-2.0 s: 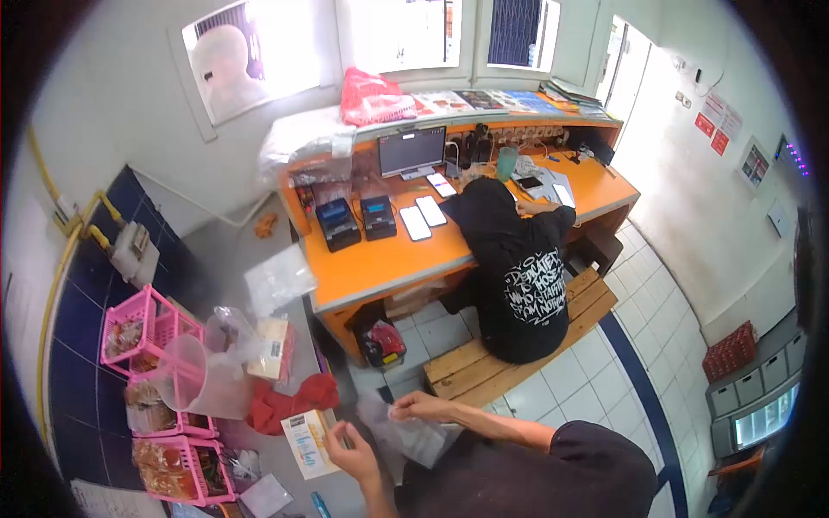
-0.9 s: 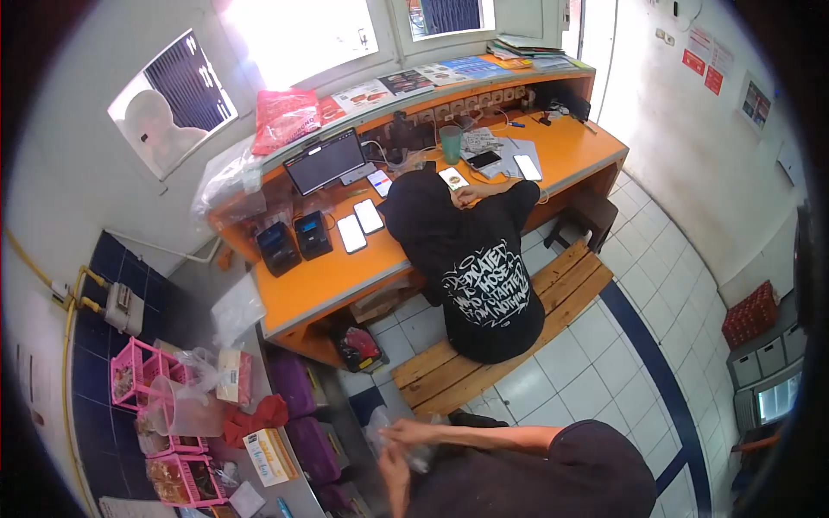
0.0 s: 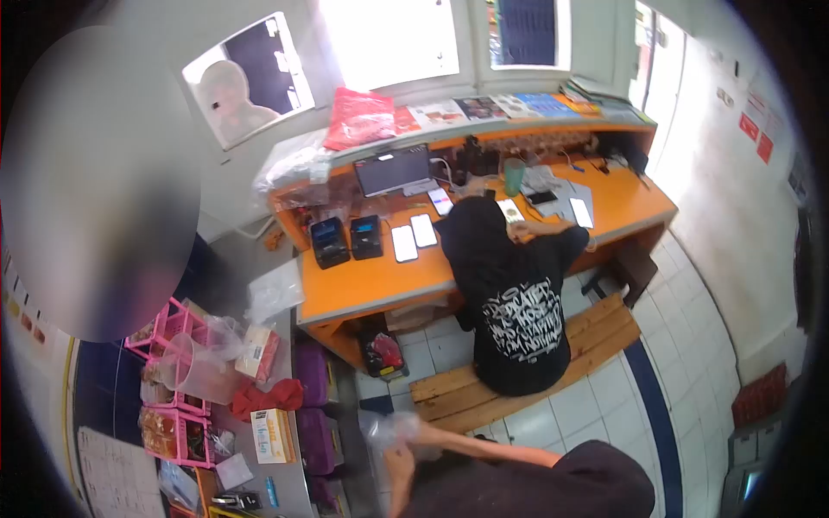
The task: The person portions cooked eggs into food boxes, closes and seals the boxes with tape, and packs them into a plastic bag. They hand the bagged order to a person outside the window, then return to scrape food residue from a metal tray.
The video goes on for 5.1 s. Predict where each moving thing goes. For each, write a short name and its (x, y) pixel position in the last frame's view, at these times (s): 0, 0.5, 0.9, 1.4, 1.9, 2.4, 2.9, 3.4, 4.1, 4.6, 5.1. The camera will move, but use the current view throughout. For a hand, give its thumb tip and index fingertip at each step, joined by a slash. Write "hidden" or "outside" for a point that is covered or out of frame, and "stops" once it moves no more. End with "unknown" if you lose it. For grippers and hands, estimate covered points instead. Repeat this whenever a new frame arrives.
clear plastic bag: (389, 433) (379, 449) (392, 424) (355, 453) (341, 459) (262, 499) outside outside outside (269, 507) outside
white and orange food box: hidden hidden outside outside outside (308, 517) outside outside outside stops
white and orange food box: (273, 435) (273, 435) (273, 435) (273, 435) (273, 435) (273, 435) (273, 435) (273, 435) (264, 430) outside outside
left hand: (395, 437)/(400, 444) (351, 433)/(350, 432) (351, 433)/(358, 447) (346, 477)/(338, 478) outside outside/(275, 504) outside outside (267, 439)/(246, 432) outside/(248, 515) outside/(241, 516)
right hand: (404, 431)/(402, 425) (402, 440)/(402, 438) (426, 388)/(435, 387) (369, 422)/(364, 418) (325, 434)/(331, 430) outside outside (242, 511)/(255, 513) (281, 492)/(285, 497) (268, 489)/(268, 495) (240, 485)/(241, 493)

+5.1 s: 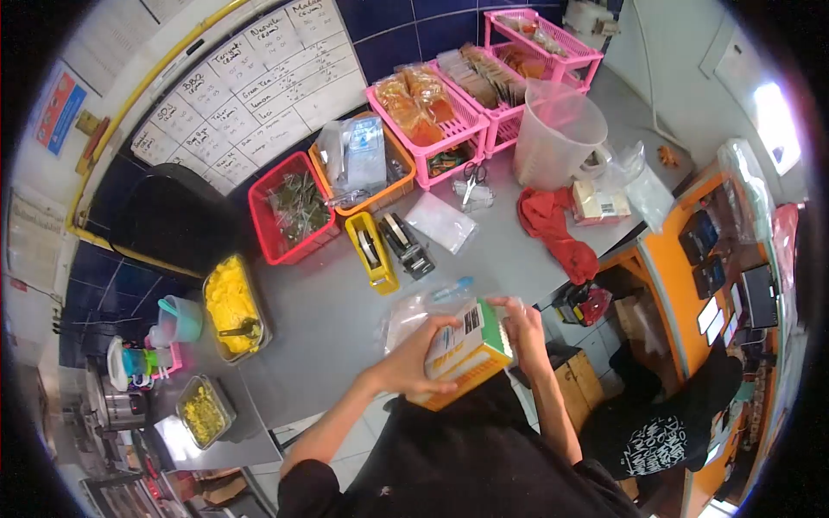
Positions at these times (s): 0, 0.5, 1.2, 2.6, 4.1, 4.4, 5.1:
clear plastic bag: (421, 319) (475, 325) (423, 336) (410, 334) (405, 304) (419, 301) (420, 292)
white and orange food box: (462, 352) (417, 355) (413, 346) (432, 333) (439, 320) stops
left hand: (449, 384)/(455, 322) (410, 402)/(402, 317) (403, 372)/(429, 329) (354, 333)/(354, 329) (335, 221)/(336, 222) (336, 128)/(327, 128) (488, 327)/(496, 316)
right hand: (507, 300)/(488, 302) (509, 305)/(492, 307) (465, 323)/(457, 317) (438, 362)/(455, 314) (470, 307)/(471, 314) (488, 295)/(486, 304) (485, 280)/(477, 284)

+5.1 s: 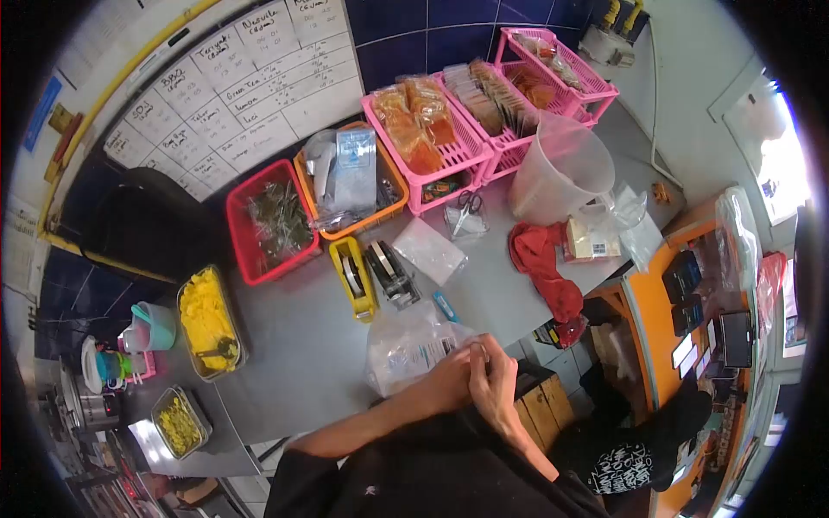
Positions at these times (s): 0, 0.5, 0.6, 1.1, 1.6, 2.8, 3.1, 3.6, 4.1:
clear plastic bag: (412, 347) (428, 370) (429, 374) (421, 370) (425, 390) (400, 374) (413, 376) (513, 364) (523, 317)
white and orange food box: (425, 352) (426, 358) (428, 361) (431, 367) (421, 402) (421, 402) (421, 402) (539, 364) (535, 314)
left hand: (474, 375)/(483, 363) (437, 385)/(450, 347) (433, 388)/(452, 348) (424, 395)/(432, 358) (401, 438)/(397, 420) (435, 381)/(414, 357) (425, 363)/(415, 351) (509, 352)/(502, 362) (543, 322)/(530, 317)
right hand: (480, 340)/(471, 342) (486, 350)/(481, 365) (488, 354)/(480, 369) (486, 359)/(477, 373) (392, 416)/(396, 390) (400, 373)/(405, 351) (443, 397)/(427, 370) (487, 322)/(488, 316) (515, 330)/(518, 314)

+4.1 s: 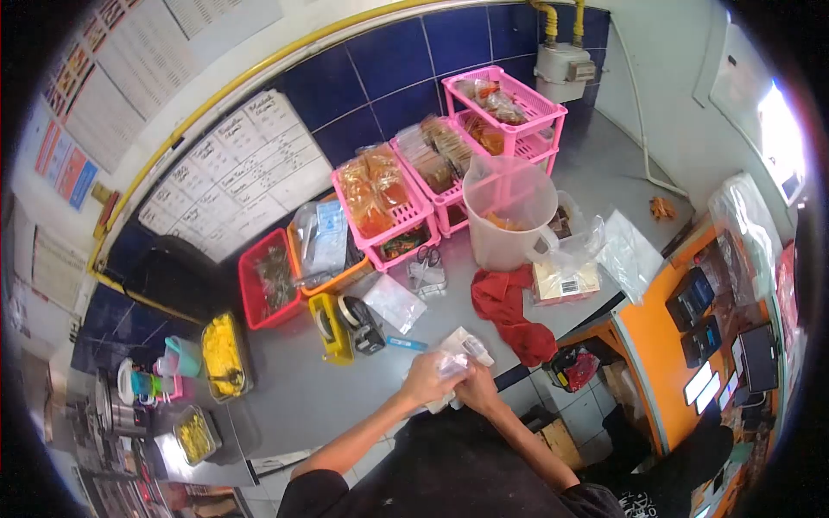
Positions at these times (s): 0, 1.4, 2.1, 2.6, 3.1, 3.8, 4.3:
left hand: (466, 368)/(458, 362) (437, 271)/(434, 268) (448, 357)/(448, 356) (450, 371)/(451, 363) (438, 357)/(436, 360) (432, 365)/(434, 363) (434, 368)/(434, 368)
right hand: (450, 375)/(453, 359) (445, 374)/(443, 356) (458, 373)/(460, 360) (459, 373)/(462, 360) (449, 366)/(448, 359) (440, 361)/(443, 354) (441, 360)/(441, 354)

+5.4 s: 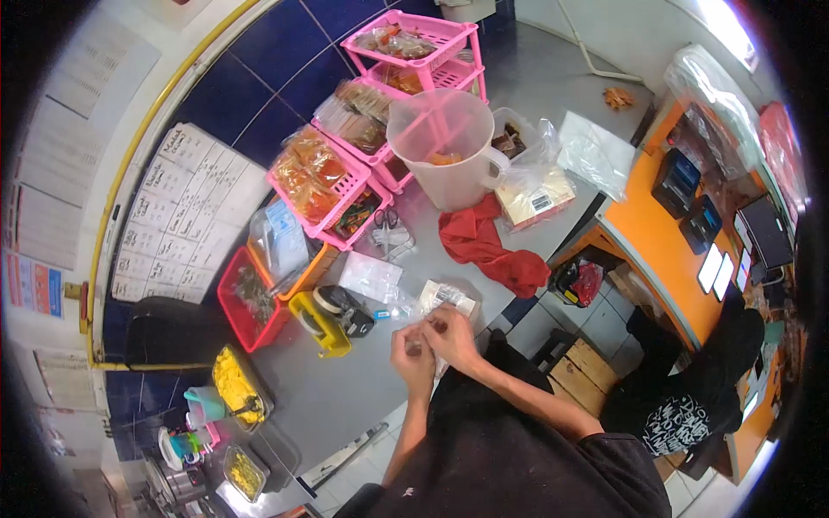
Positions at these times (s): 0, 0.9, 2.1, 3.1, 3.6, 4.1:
clear plastic bag: (434, 315) (419, 319) (677, 286) (685, 221) hidden hidden
white and orange food box: (446, 311) (445, 311) (641, 268) (665, 232) hidden hidden
left hand: (424, 326)/(419, 326) (426, 329)/(420, 319) (640, 302)/(654, 287) (634, 220)/(633, 216) unknown
right hand: (426, 321)/(430, 322) (420, 345)/(424, 338) (644, 295)/(656, 279) (677, 236)/(680, 234) unknown

